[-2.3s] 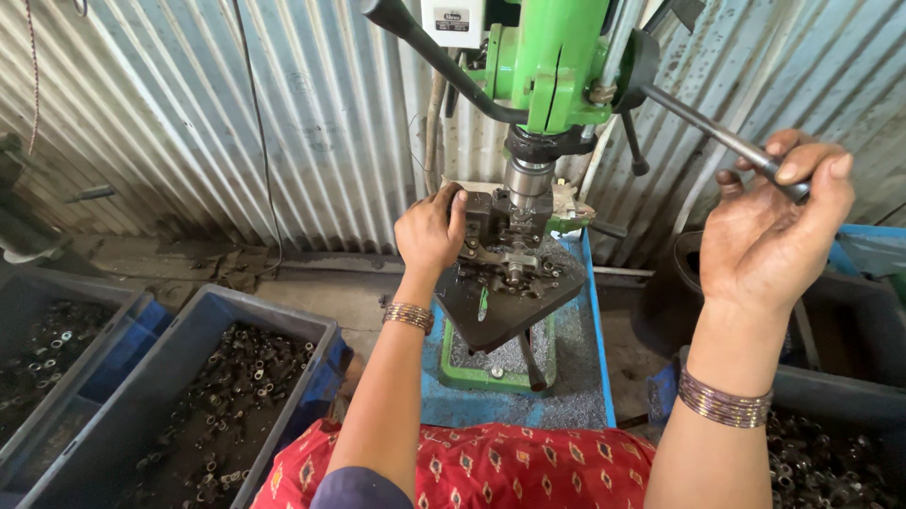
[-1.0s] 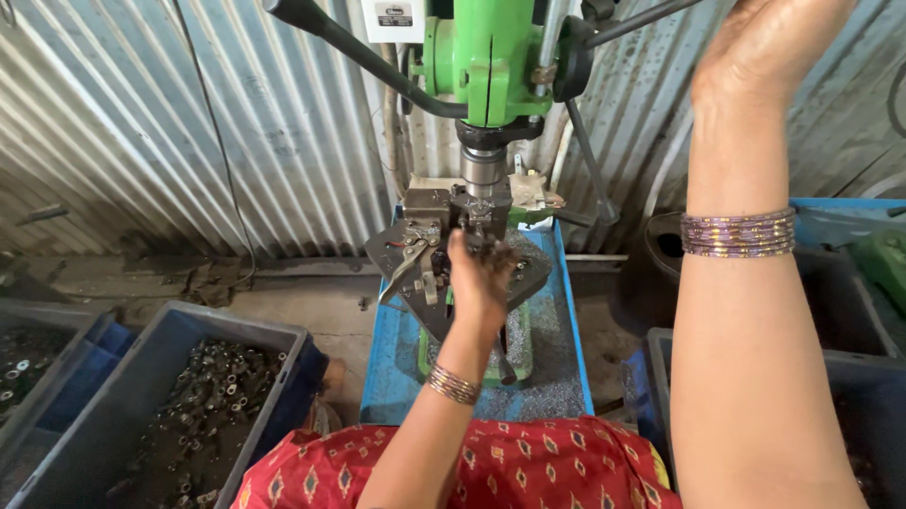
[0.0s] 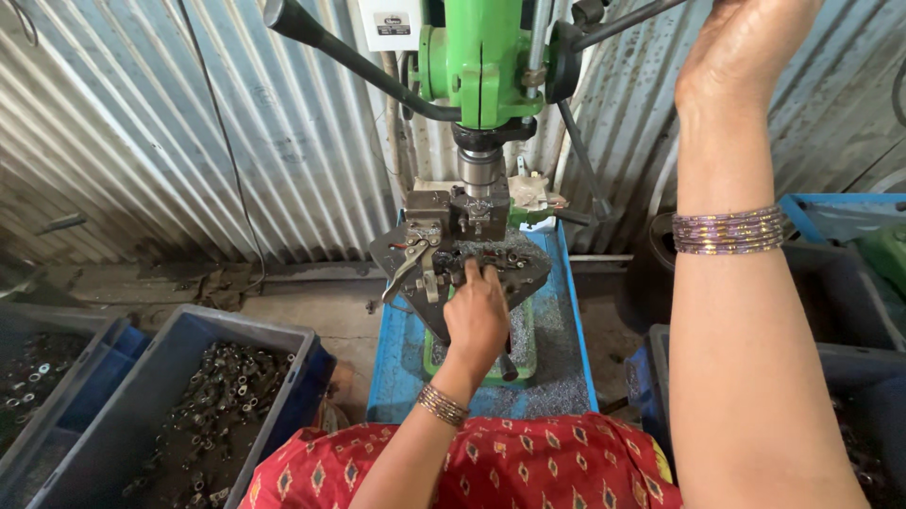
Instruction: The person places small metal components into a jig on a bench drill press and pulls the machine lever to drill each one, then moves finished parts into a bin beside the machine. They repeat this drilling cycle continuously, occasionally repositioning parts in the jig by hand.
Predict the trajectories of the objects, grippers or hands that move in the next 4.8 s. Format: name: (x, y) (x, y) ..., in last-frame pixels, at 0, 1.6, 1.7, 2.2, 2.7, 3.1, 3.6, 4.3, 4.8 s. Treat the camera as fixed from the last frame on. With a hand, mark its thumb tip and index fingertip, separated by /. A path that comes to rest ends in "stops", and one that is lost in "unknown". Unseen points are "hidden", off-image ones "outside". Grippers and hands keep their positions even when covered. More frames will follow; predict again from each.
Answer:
drill press feed lever: (648, 13) (650, 15) (650, 15) (650, 14) (660, 14) (680, 50) (672, 71) (668, 80) (669, 85)
metal toggle clamp: (419, 264) (419, 264) (419, 264) (419, 264) (455, 257) stops
small dark metal component: (478, 263) (482, 245) (482, 245) (482, 233) stops
left hand: (499, 288)/(488, 279) (473, 250)/(478, 245) (473, 248)/(477, 243) (551, 273)/(552, 251) (422, 201)/(405, 185) (439, 197)/(421, 189) (427, 194)/(419, 184) stops

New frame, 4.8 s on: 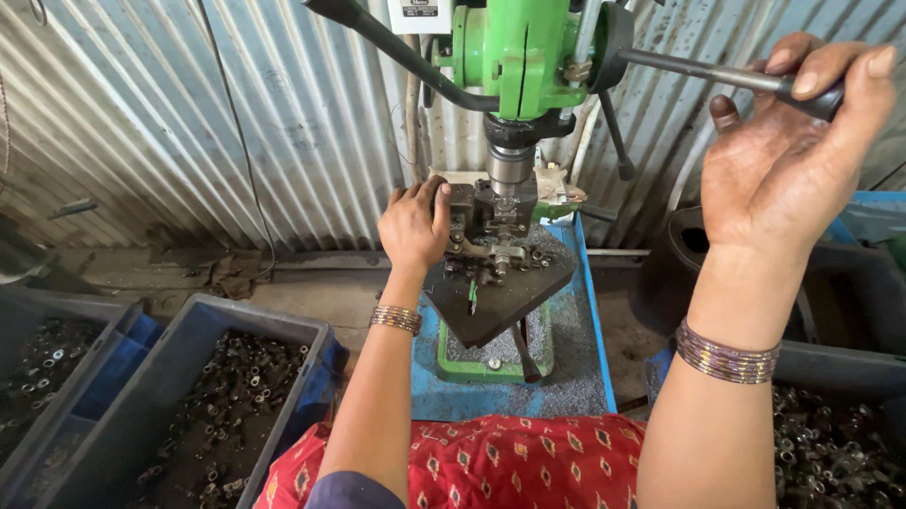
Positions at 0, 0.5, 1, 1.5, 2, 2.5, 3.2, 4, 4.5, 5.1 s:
drill press feed lever: (725, 76) (722, 78) (721, 82) (719, 88) (718, 89) (716, 93) (713, 99) (687, 135) (745, 6) outside
metal toggle clamp: (481, 250) (481, 250) (481, 250) (481, 250) (481, 250) (481, 250) (481, 250) (481, 250) (449, 251) (442, 258)
left hand: (445, 185)/(439, 178) (445, 185)/(438, 177) (445, 185)/(439, 177) (445, 185)/(439, 178) (446, 186)/(441, 179) (446, 186)/(441, 179) (445, 185)/(442, 178) (448, 184)/(442, 176) (462, 226)/(408, 205) (474, 234)/(493, 216)
right hand: (870, 94)/(790, 139) (869, 101)/(792, 145) (867, 107)/(792, 149) (858, 114)/(785, 155) (852, 128)/(786, 163) (851, 123)/(782, 164) (848, 131)/(779, 167) (810, 172)/(754, 200) outside/(827, 15) outside

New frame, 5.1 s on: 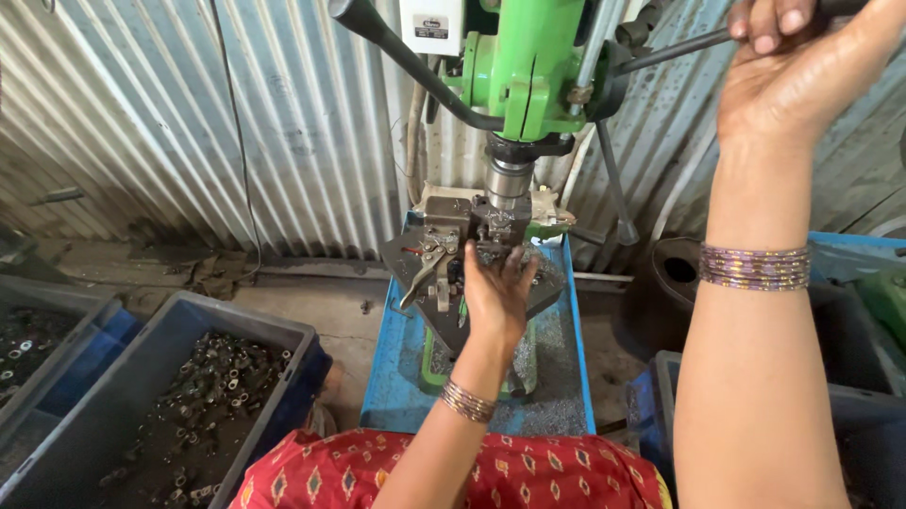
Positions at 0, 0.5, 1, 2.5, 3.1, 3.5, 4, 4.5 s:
drill press feed lever: (715, 38) (708, 40) (706, 40) (708, 46) (716, 97) (709, 105) (708, 109) (707, 113)
metal toggle clamp: (435, 271) (435, 271) (435, 271) (470, 266) stops
small dark metal component: hidden hidden (504, 272) (498, 246) stops
left hand: (465, 249)/(484, 232) (526, 292)/(523, 266) (523, 285)/(513, 275) (443, 194)/(430, 184) (452, 195)/(440, 196) (448, 194)/(436, 196) stops
right hand: outside/(803, 40) outside/(796, 47) outside/(793, 49) (881, 16)/(792, 74) (840, 116)/(759, 166) (841, 131)/(756, 178) (838, 140)/(751, 185) (837, 147)/(750, 191)

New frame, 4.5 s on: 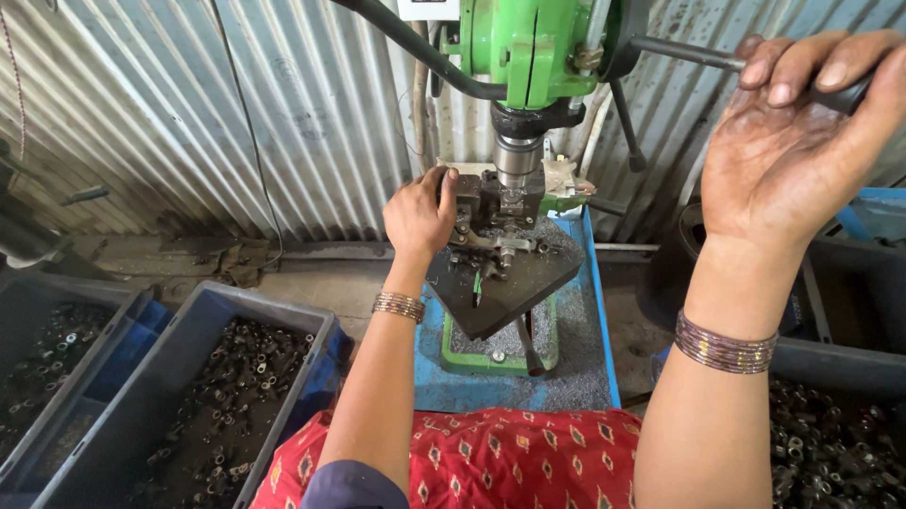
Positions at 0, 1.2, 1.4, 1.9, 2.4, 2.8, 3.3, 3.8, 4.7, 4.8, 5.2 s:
drill press feed lever: (736, 64) (736, 71) (736, 71) (737, 76) (737, 78) (738, 80) (738, 83) (738, 87) (723, 89) (741, 53) outside
metal toggle clamp: (484, 243) (484, 243) (484, 243) (484, 243) (484, 243) (484, 243) (484, 243) (484, 243) (484, 243) (478, 243) (449, 248)
left hand: (452, 171)/(443, 169) (452, 171)/(445, 168) (451, 171)/(444, 169) (451, 171)/(444, 168) (450, 171)/(445, 169) (451, 171)/(445, 169) (452, 170)/(446, 170) (452, 171)/(447, 170) (437, 174)/(421, 172) (430, 187)/(411, 191) (484, 226)/(509, 215)
right hand: (889, 91)/(786, 148) (881, 104)/(782, 162) (878, 104)/(781, 164) (877, 110)/(780, 168) (873, 113)/(779, 173) (870, 115)/(778, 177) (870, 117)/(779, 179) (870, 120)/(780, 183) (883, 88)/(804, 153) outside/(834, 101) outside

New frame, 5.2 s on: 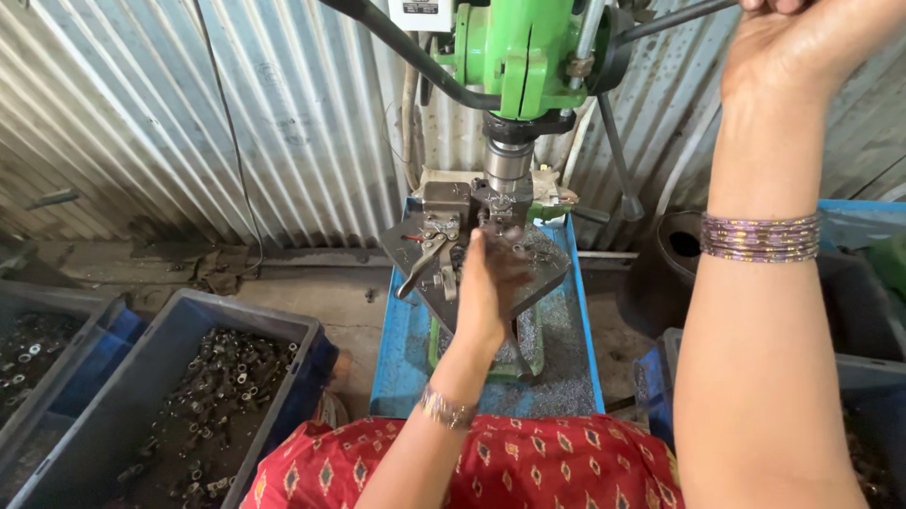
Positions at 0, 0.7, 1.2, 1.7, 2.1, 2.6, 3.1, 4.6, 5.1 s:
drill press feed lever: (701, 10) (709, 4) outside (721, 2) (717, 3) (715, 4) (715, 4) (708, 68) (708, 74)
small dark metal component: hidden hidden hidden hidden (516, 249) (496, 237) (496, 229) stops
left hand: (472, 233)/(496, 222) (615, 315)/(599, 278) (531, 268)/(526, 255) (546, 259)/(531, 251) (495, 235)/(512, 238) (492, 240)/(486, 229) (501, 241)/(509, 237) (441, 186)/(427, 176) (436, 184)/(429, 177)
right hand: outside/(817, 18) outside/(817, 24) outside outside outside/(817, 11) outside/(816, 15) outside/(815, 5) (886, 50)/(784, 108) (877, 62)/(779, 116)

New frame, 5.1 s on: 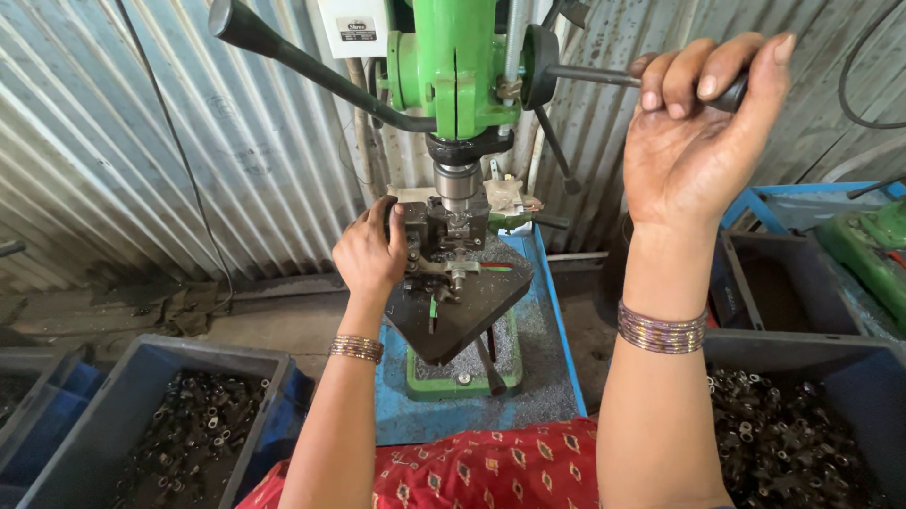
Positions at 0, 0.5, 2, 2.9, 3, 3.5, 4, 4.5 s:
drill press feed lever: (637, 81) (640, 84) (633, 96) (634, 101) (634, 101) (636, 104) stops
right hand: (783, 60)/(707, 115) (786, 73)/(709, 130) (771, 95)/(699, 146) (776, 111)/(703, 161) (777, 112)/(703, 163) (782, 117)/(707, 168) (779, 123)/(702, 173) (775, 129)/(699, 178)

